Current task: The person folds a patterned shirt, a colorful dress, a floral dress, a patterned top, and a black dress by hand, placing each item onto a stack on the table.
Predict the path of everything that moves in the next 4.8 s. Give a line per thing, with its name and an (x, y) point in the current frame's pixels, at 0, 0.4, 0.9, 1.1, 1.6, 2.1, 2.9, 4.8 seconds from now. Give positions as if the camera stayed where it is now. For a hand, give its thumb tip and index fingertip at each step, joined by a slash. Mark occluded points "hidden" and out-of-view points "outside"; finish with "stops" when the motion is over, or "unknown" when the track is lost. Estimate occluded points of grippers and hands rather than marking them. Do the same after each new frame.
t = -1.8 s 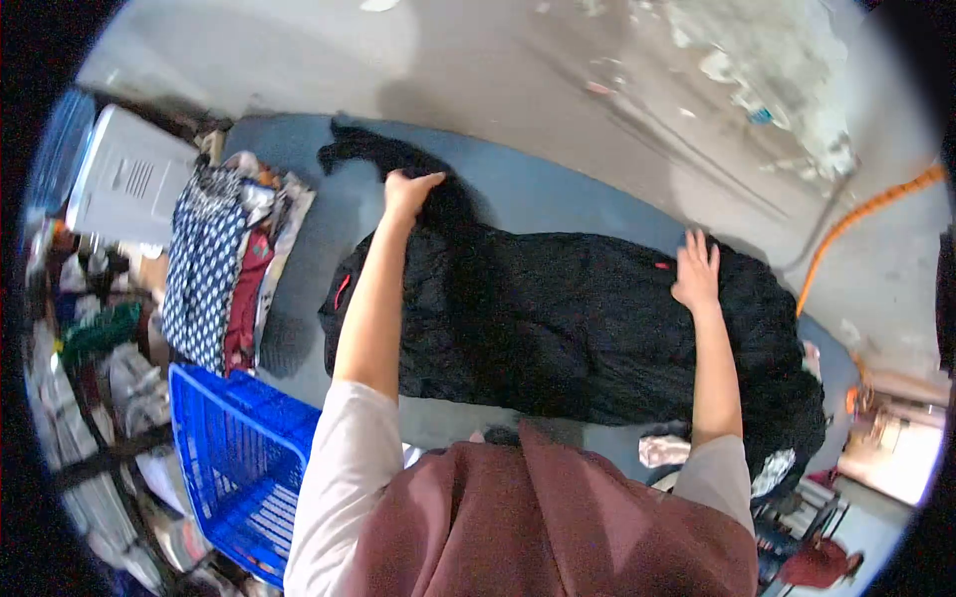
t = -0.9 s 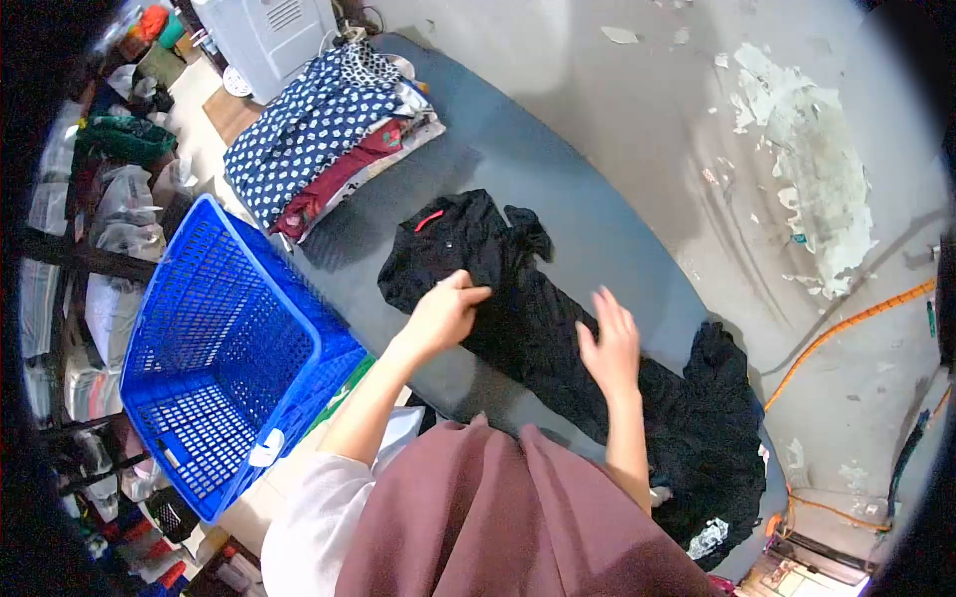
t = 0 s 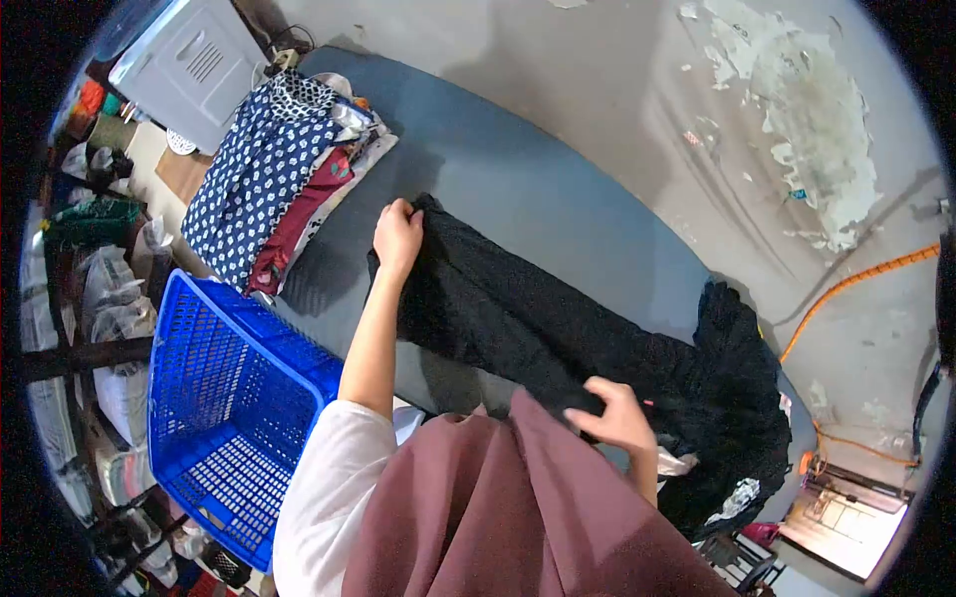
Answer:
long black dress with red label: (568, 343) (592, 360) (599, 358) (605, 363) (588, 353) (572, 363) (585, 367) (528, 373)
left hand: (420, 211)/(409, 211) (399, 313)/(385, 306) (405, 309)/(372, 306) (469, 331)/(460, 320) (334, 281)/(344, 271) (493, 367)/(473, 330) (566, 367)/(548, 337) (518, 430)/(517, 421)
right hand: (570, 414)/(587, 400) (635, 394)/(645, 367) (589, 363)/(615, 343) (590, 365)/(617, 345) (547, 390)/(570, 361) (614, 350)/(626, 327) (700, 390)/(720, 368) (643, 405)/(651, 384)

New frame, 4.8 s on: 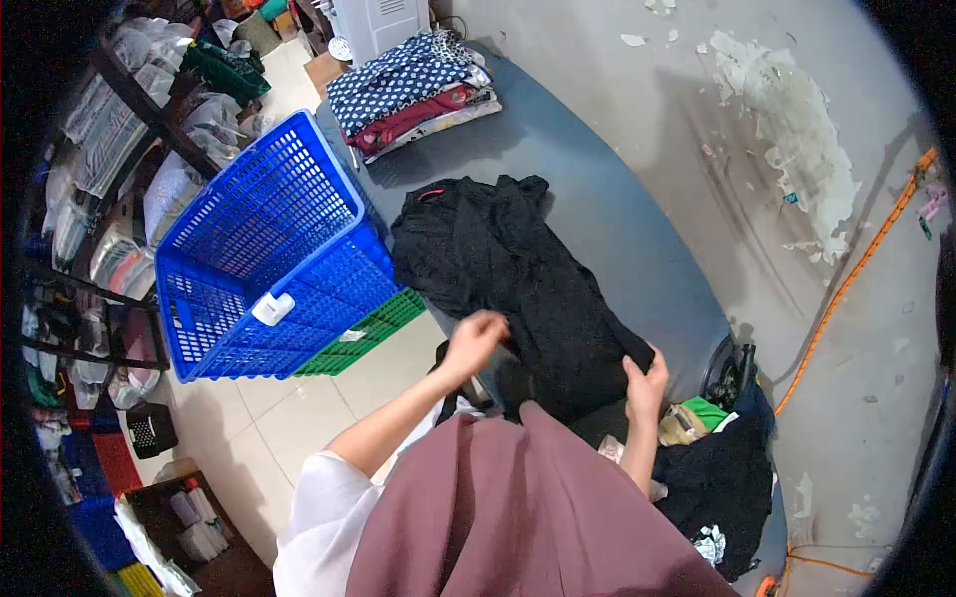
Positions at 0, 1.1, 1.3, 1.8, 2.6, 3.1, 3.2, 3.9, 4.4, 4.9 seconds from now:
long black dress with red label: (530, 291) (483, 262) (467, 243) (211, 178) (299, 241) stops
black T-shirt with white print: (720, 500) (720, 500) (720, 500) (720, 500) (720, 500) (720, 500) (697, 517) (678, 453) (651, 439) (691, 409)
left hand: (502, 327)/(504, 324) (427, 290)/(473, 325) (375, 245)/(435, 241) (196, 213)/(217, 194) (409, 160)/(398, 132) (492, 324)/(491, 266) (497, 320)/(493, 263) (640, 324)/(650, 347) (642, 335)/(647, 308) (670, 219)/(686, 218)
right hand: (626, 359)/(639, 341) (514, 269)/(522, 262) (436, 229)/(464, 205) (314, 160)/(324, 142) (513, 316)/(537, 307) (715, 497)/(752, 505) (729, 493)/(742, 498) (689, 451)/(711, 447) (711, 466)/(724, 463) (737, 528)/(752, 520)

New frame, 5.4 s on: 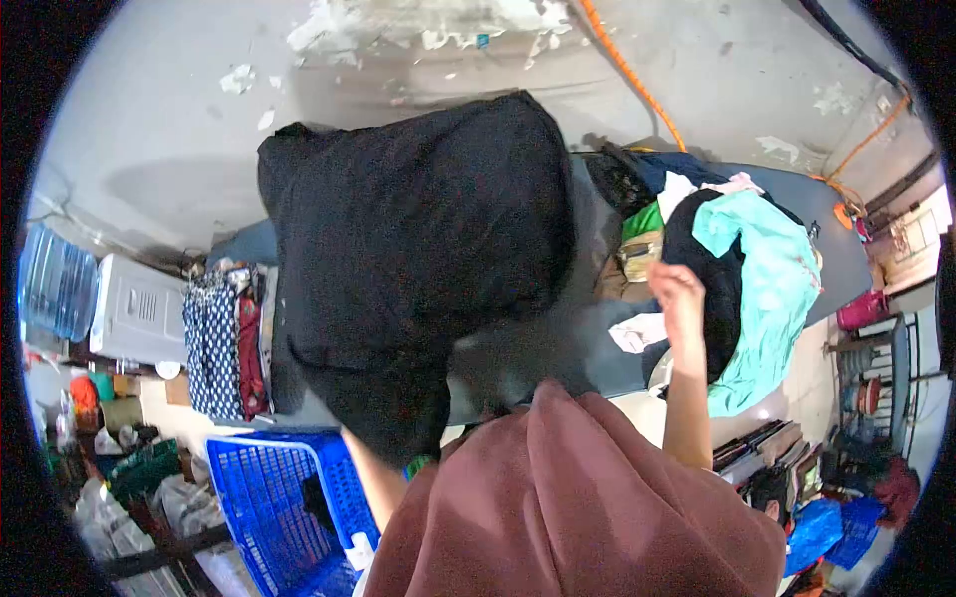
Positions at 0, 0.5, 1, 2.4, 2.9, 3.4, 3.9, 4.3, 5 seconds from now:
black T-shirt with white print: (415, 246) (401, 289) (433, 291) (378, 227) (473, 319) (465, 285) (467, 308) stops
left hand: (295, 358)/(310, 322) (351, 367)/(369, 359) (250, 382)/(258, 364) (175, 371)/(166, 347) (393, 467)/(386, 453) (349, 351)/(348, 364) (347, 409)/(342, 417) (408, 379)/(380, 362) (386, 367)/(357, 355)
right hand: (662, 279)/(660, 273) (507, 291)/(516, 291) (680, 178)/(672, 170) (721, 212)/(715, 189) (653, 386)/(651, 374) (603, 280)/(622, 262) (617, 300)/(626, 303) (568, 322)/(574, 294) (355, 311)/(364, 304)

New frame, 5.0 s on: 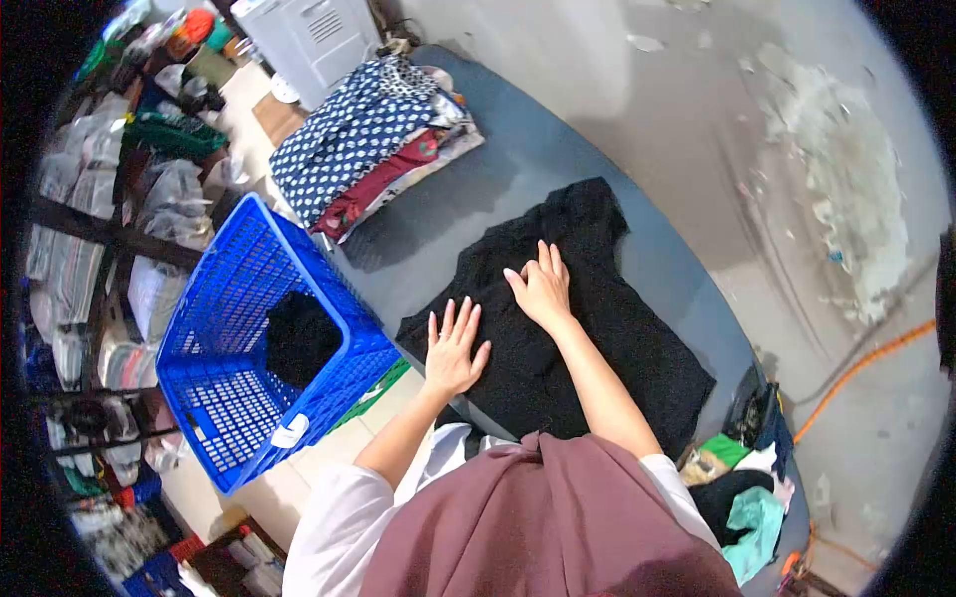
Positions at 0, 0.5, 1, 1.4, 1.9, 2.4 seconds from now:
black T-shirt with white print: (560, 336) (561, 340) (557, 347) (549, 370) (555, 366) (555, 374)
left hand: (487, 344)/(476, 307) (512, 246)/(503, 223) (576, 228)/(582, 219) (421, 326)/(434, 321) (482, 248)/(464, 250) (493, 232)/(478, 230)
right hand: (516, 272)/(526, 273) (677, 356)/(695, 342) (700, 402)/(716, 384) (686, 448)/(687, 442) (635, 445)/(657, 435) (656, 456)/(672, 450)

